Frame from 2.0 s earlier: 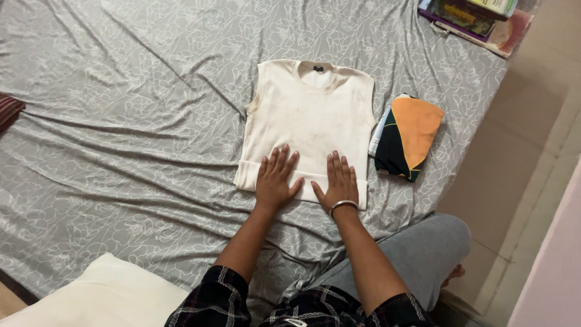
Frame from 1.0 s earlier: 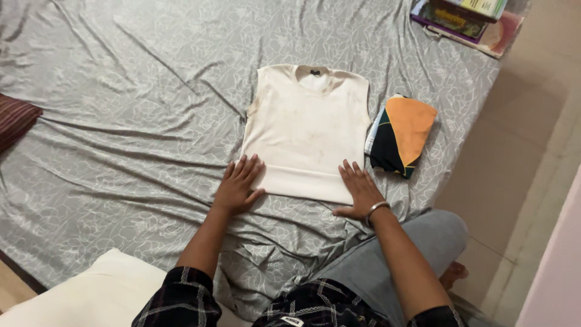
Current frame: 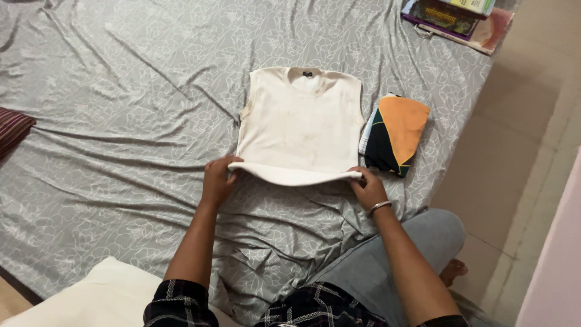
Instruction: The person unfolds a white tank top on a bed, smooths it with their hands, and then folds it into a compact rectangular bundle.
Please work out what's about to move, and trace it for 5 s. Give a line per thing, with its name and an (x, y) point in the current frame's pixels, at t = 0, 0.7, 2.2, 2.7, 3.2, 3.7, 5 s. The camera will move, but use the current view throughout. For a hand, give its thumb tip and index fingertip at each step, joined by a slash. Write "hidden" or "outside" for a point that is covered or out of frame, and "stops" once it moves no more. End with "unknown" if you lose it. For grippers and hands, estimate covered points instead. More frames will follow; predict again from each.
white tank top: (300, 128) (302, 123) (302, 122) (302, 122) (302, 122) (302, 122) (303, 140)
left hand: (239, 172)/(241, 159) (245, 148)/(238, 141) (295, 155)/(287, 133) (278, 155)/(268, 134) (274, 155)/(263, 134) (275, 153)/(265, 131) (235, 181)/(248, 169)
right hand: (352, 182)/(349, 173) (350, 160)/(360, 155) (312, 167)/(322, 141) (326, 172)/(338, 145) (324, 182)/(337, 143) (337, 177)/(337, 153) (350, 183)/(346, 178)

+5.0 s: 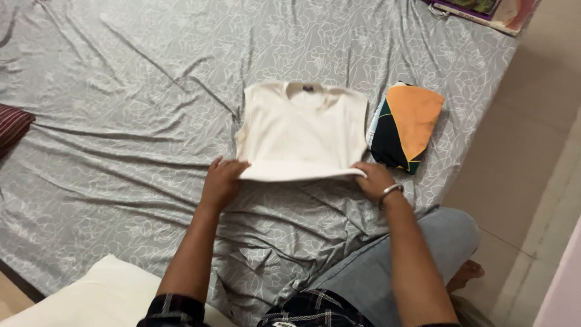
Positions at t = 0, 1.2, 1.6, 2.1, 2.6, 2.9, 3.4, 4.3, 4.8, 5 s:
white tank top: (303, 133) (300, 149) (300, 149) (300, 149) (300, 149) (300, 149) (299, 144) (290, 173) stops
left hand: (234, 177)/(247, 164) (299, 182)/(295, 159) (297, 181)/(291, 159) (272, 168)/(263, 147) (258, 165)/(245, 144) (254, 186)/(246, 154) (239, 177)/(241, 157) (275, 169)/(264, 153) (295, 179)/(289, 154) (289, 179)/(282, 151)
right hand: (355, 178)/(350, 172) (298, 182)/(304, 159) (301, 180)/(306, 157) (315, 173)/(334, 150) (329, 170)/(352, 149) (336, 181)/(335, 157) (355, 185)/(353, 168) (322, 179)/(326, 161) (301, 184)/(309, 158) (299, 189)/(309, 158)

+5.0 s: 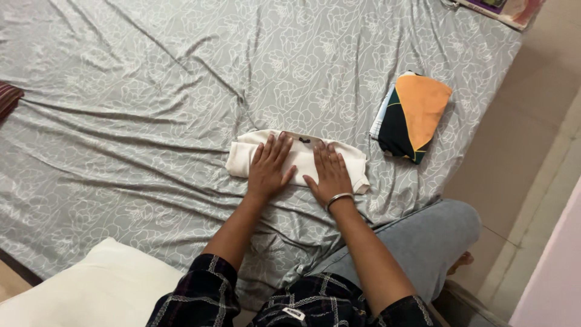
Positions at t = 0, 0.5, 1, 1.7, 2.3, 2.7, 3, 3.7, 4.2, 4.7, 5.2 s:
white tank top: (298, 161) (298, 161) (298, 161) (300, 157) (308, 133) (304, 130) stops
left hand: (295, 166)/(289, 138) (275, 167)/(268, 139) (246, 178)/(248, 147) (245, 163)/(244, 146) (256, 114)/(238, 105) (318, 133)/(315, 112) (318, 137)/(316, 116) (311, 138)/(302, 115) (265, 131)/(255, 108) stops
right hand: (304, 177)/(316, 146) (326, 194)/(322, 157) (336, 188)/(335, 160) (349, 176)/(355, 161) (369, 158)/(383, 145) (325, 140)/(329, 117) (324, 145)/(332, 121) (324, 147)/(334, 123) (325, 148)/(335, 123) (324, 150)/(335, 127) (323, 152)/(344, 125)

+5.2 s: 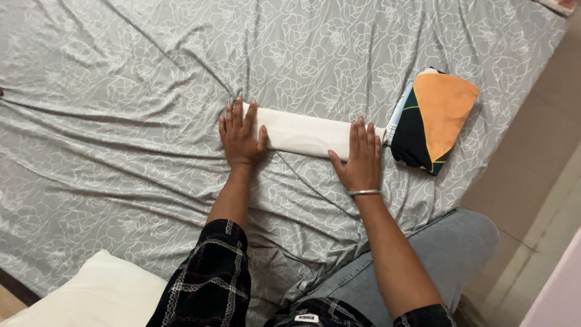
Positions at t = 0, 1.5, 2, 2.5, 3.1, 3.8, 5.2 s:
white tank top: (306, 134) (288, 131) (290, 129) (285, 130) (288, 127) (286, 131) (312, 133)
left hand: (265, 124)/(253, 98) (263, 129)/(254, 103) (264, 128)/(254, 102) (261, 128)/(250, 102) (262, 126)/(252, 100) (261, 128)/(251, 103) (323, 154)/(329, 126)
right hand: (331, 152)/(356, 122) (334, 144)/(343, 121) (330, 145)/(325, 139) (323, 151)/(335, 117) (325, 145)/(329, 127) (331, 137)/(334, 132) (351, 148)/(348, 128)

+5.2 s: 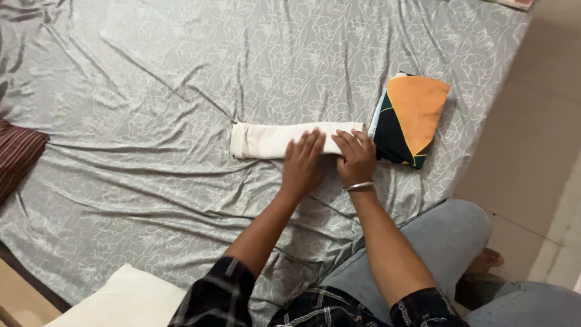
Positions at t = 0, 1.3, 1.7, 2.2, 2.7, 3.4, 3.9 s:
white tank top: (298, 140) (286, 157) (283, 154) (287, 156) (309, 158) (293, 159) (283, 156)
left hand: (318, 162)/(319, 136) (245, 146)/(237, 138) (254, 148)/(237, 139) (253, 149)/(240, 141) (287, 163)/(268, 133) (267, 148)/(258, 140) (269, 153)/(265, 148)
right hand: (342, 153)/(335, 136) (340, 154)/(338, 151) (333, 151)/(340, 138) (284, 188)/(288, 155) (287, 188)/(292, 163) (291, 186)/(286, 153) (290, 186)/(280, 160)

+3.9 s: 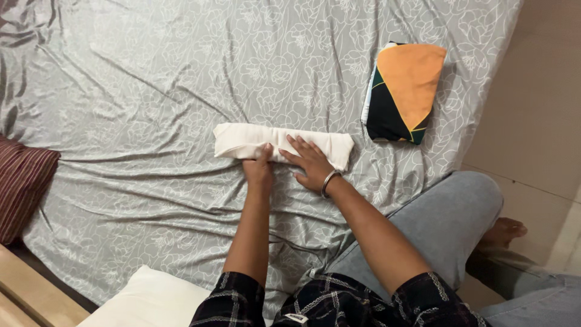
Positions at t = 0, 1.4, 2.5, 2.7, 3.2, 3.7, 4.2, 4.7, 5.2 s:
white tank top: (284, 145) (318, 145) (319, 146) (315, 150) (315, 150) (316, 149) (317, 149) (319, 155) (348, 131)
left hand: (269, 144)/(265, 140) (303, 160)/(309, 135) (300, 124)/(287, 126) (289, 115)/(289, 131) (289, 119)/(292, 131) (292, 118)/(294, 129) (296, 119)/(294, 130) (300, 118)/(299, 125) (340, 106)/(330, 96)
right hand: (296, 175)/(281, 150) (311, 147)/(313, 126) (315, 151)/(319, 125) (312, 152)/(319, 125) (312, 153)/(319, 126) (312, 152)/(321, 126) (311, 152)/(321, 127) (315, 160)/(326, 135) (352, 136)/(360, 119)

